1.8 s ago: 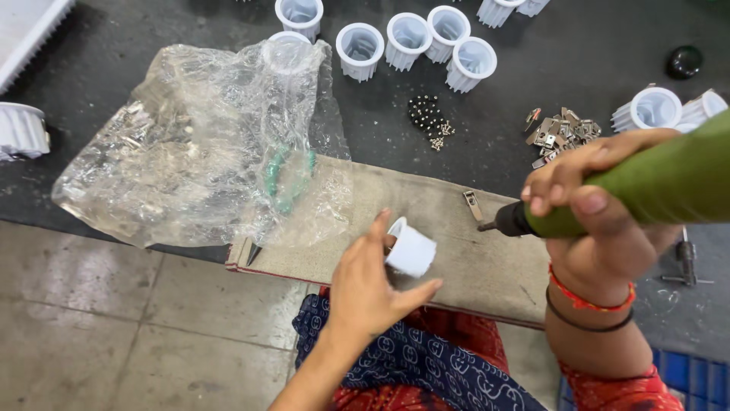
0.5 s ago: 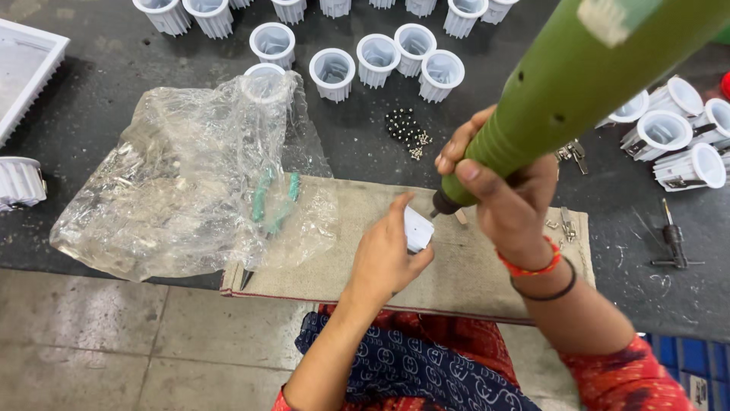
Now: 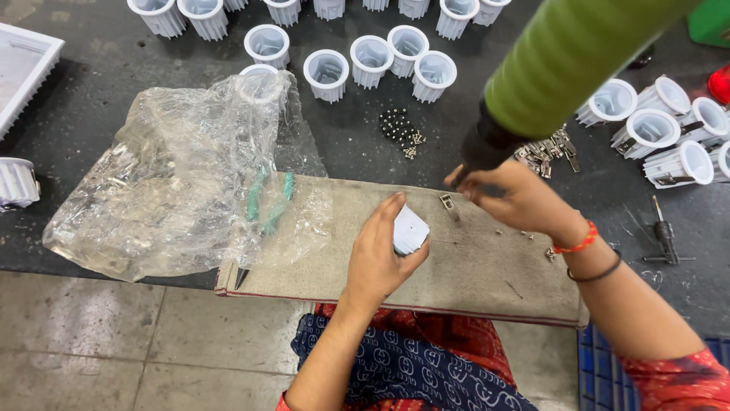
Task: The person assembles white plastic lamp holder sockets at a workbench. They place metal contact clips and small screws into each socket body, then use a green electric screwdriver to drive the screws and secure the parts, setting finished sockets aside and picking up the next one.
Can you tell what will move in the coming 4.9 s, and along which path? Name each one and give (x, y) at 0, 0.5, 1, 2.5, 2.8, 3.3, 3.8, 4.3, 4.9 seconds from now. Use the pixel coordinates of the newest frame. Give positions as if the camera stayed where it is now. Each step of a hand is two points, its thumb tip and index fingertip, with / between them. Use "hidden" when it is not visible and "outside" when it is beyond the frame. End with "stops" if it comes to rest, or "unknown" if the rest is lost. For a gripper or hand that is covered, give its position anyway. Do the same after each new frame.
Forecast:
metal spring clip: (448, 204) (445, 224) (448, 215) (412, 232) stops
right hand: (467, 199)/(450, 185) (459, 227)/(447, 212) (454, 229)/(454, 214) (422, 156)/(420, 130) (431, 164)/(422, 144) (428, 245)/(422, 235) (427, 232)/(425, 227) (425, 225)/(440, 218) (427, 224)/(440, 219)

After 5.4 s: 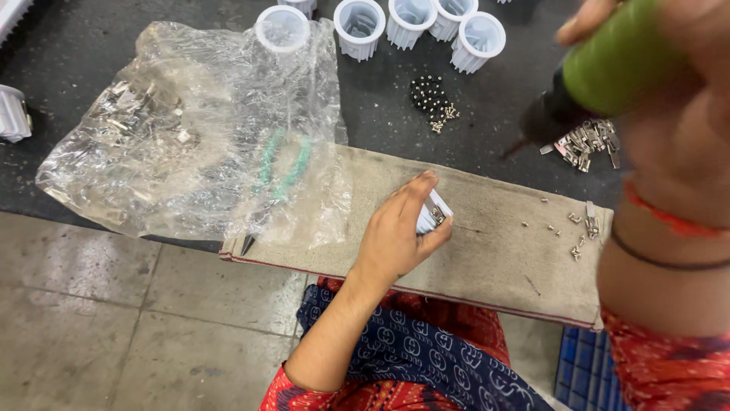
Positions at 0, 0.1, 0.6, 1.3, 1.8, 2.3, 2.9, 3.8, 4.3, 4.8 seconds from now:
green electric screwdriver: (627, 57) (628, 71) (601, 162) (600, 165) (597, 171) (607, 175) (590, 201) outside stops
white plastic lamp socket: (432, 212) (432, 212) (430, 214) (432, 215) (431, 215) (435, 213) (437, 217) (445, 231) outside outside
metal spring clip: (437, 213) (437, 214) (442, 218) (443, 218) (445, 217) (447, 218) (451, 230) hidden hidden hidden
left hand: (449, 222)/(433, 177) (451, 221)/(433, 177) (453, 223)/(437, 178) (456, 222)/(437, 179) (456, 224)/(438, 179) (460, 226)/(441, 180) (466, 239)/(445, 192) (444, 260)/(437, 197) (410, 230)/(403, 196) (444, 75)/(443, 40)
right hand: (579, 100)/(592, 80) (569, 93)/(591, 69) (553, 168)/(556, 147) (535, 172)/(547, 152) (536, 174)/(557, 154) (526, 174)/(556, 154) (536, 207)/(564, 175) (447, 253)/(436, 208) outside outside

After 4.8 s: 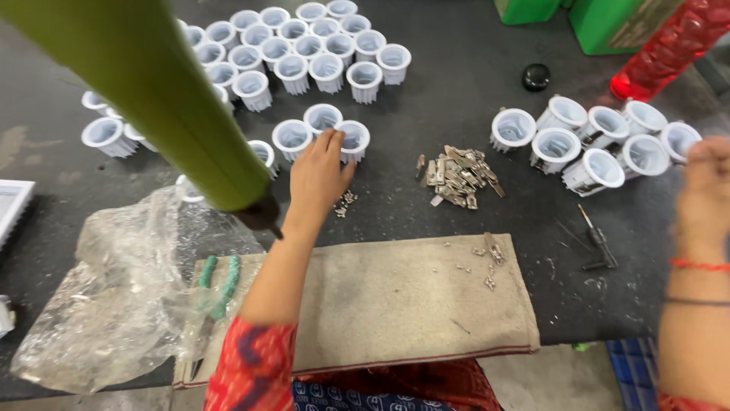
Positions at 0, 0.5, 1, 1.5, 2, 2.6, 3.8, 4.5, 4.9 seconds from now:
green electric screwdriver: (154, 97) (154, 97) (154, 97) (336, 136) (509, 154) (505, 200) (509, 208) (506, 184) (515, 181)
white plastic lamp socket: (352, 140) (364, 278) (357, 289) stops
metal spring clip: (493, 247) (498, 246) (491, 217) hidden hidden hidden hidden hidden hidden
small black clamp with screws: hidden hidden hidden hidden hidden hidden hidden (313, 195) (339, 230)
left hand: (349, 160)/(337, 136) (348, 252)/(348, 271) (379, 304)/(348, 264) (396, 301)/(360, 262) (337, 202)/(335, 184) (338, 212)/(341, 198) (332, 209)/(329, 205) (315, 199)/(309, 192) (362, 261)/(356, 253)
right hand: (678, 150)/(676, 149) (495, 255)/(503, 240) (498, 223)/(506, 214) (257, 188)/(266, 141) (414, 206)/(419, 175) (421, 228)/(431, 203) (405, 240)/(418, 216) (388, 247)/(400, 226) (404, 239)/(417, 214)

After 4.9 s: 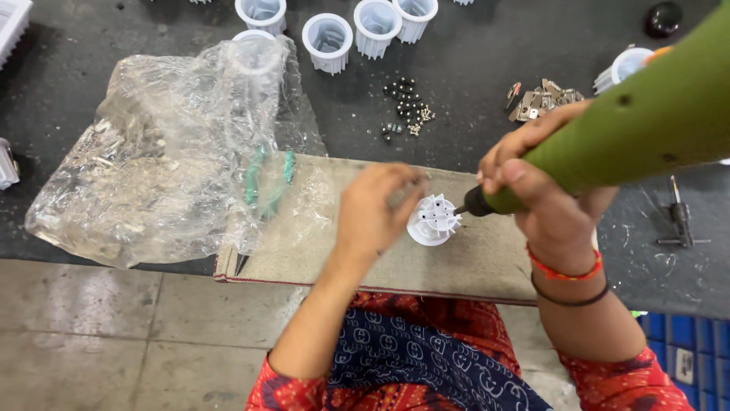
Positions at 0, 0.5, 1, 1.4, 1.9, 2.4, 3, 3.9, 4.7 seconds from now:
green electric screwdriver: (622, 131) (618, 154) (607, 157) (603, 155) (610, 138) (590, 147) (603, 114) (613, 140) (611, 70)
small black clamp with screws: (399, 147) (444, 215) (444, 215) (447, 215) (441, 214) (443, 214) (435, 214) hidden hidden
left hand: (422, 185)/(419, 175) (435, 227)/(436, 217) (436, 224)/(438, 216) (439, 223)/(440, 216) (446, 236)/(427, 195) (456, 241)/(428, 196) (444, 244)/(423, 190) (445, 245)/(433, 200) (428, 234)/(412, 179)
right hand: (513, 164)/(539, 139) (515, 170)/(544, 150) (513, 171)/(542, 149) (495, 168)/(527, 144) (521, 159)/(546, 135) (506, 162)/(530, 135) (526, 141)/(552, 106) (502, 182)/(522, 157) (500, 189)/(477, 138)

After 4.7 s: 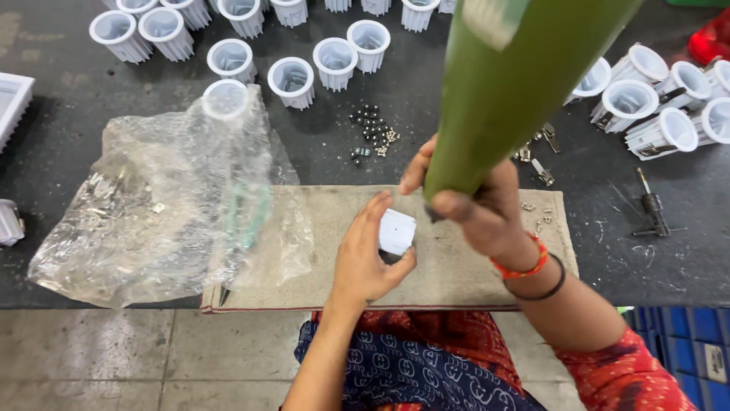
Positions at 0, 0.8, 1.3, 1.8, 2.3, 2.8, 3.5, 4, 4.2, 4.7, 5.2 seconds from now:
green electric screwdriver: (513, 86) (420, 14) stops
metal spring clip: hidden hidden hidden hidden hidden hidden hidden hidden (443, 124) (434, 216) (420, 222)
bunch of small silver screws: (387, 142) (387, 142) (387, 142) (381, 151) (380, 151) (394, 155) (410, 154) (422, 153) stops
right hand: (446, 199)/(426, 155) (358, 127)/(349, 107) (362, 126)/(358, 111) (389, 151)/(391, 140) (376, 135)/(374, 119) (405, 162)/(399, 156) (412, 159)/(409, 149) (479, 113)/(475, 90) (459, 140)/(451, 125) (447, 214)/(442, 202) (425, 238)/(426, 216)

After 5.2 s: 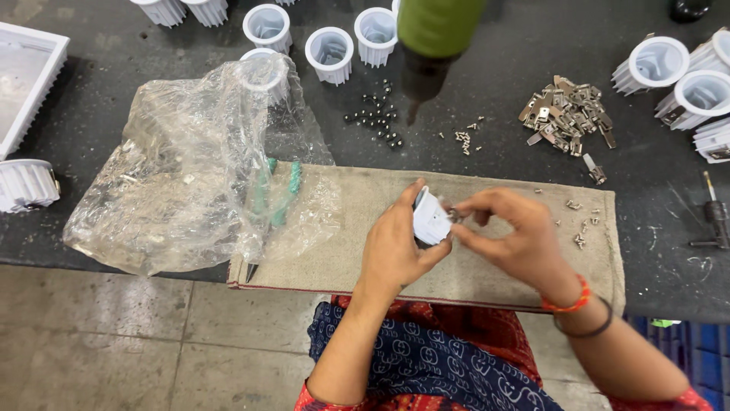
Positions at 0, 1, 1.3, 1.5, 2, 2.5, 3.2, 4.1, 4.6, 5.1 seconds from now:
white plastic lamp socket: (431, 219) (434, 214) (436, 212) (439, 213) (439, 212) (439, 212) (439, 209) (439, 209) (440, 212) (444, 207)
metal spring clip: (454, 213) (437, 214) (438, 212) (439, 214) (441, 213) (440, 214) (440, 211) (447, 202) stops
left hand: (447, 240)/(416, 180) (448, 221)/(434, 179) (450, 221)/(434, 179) (452, 222)/(434, 179) (453, 221)/(434, 180) (454, 220)/(433, 180) (454, 217)/(433, 177) (457, 222)/(437, 174) (460, 221)/(440, 172) (464, 220)/(440, 172)
right hand: (458, 231)/(462, 208) (488, 190)/(484, 172) (488, 152)/(486, 127) (481, 150)/(488, 147) (486, 155)/(485, 147) (492, 157)/(490, 136) (483, 159)/(479, 143) (457, 211)/(451, 204) (456, 205)/(449, 195) (465, 214)/(456, 204)

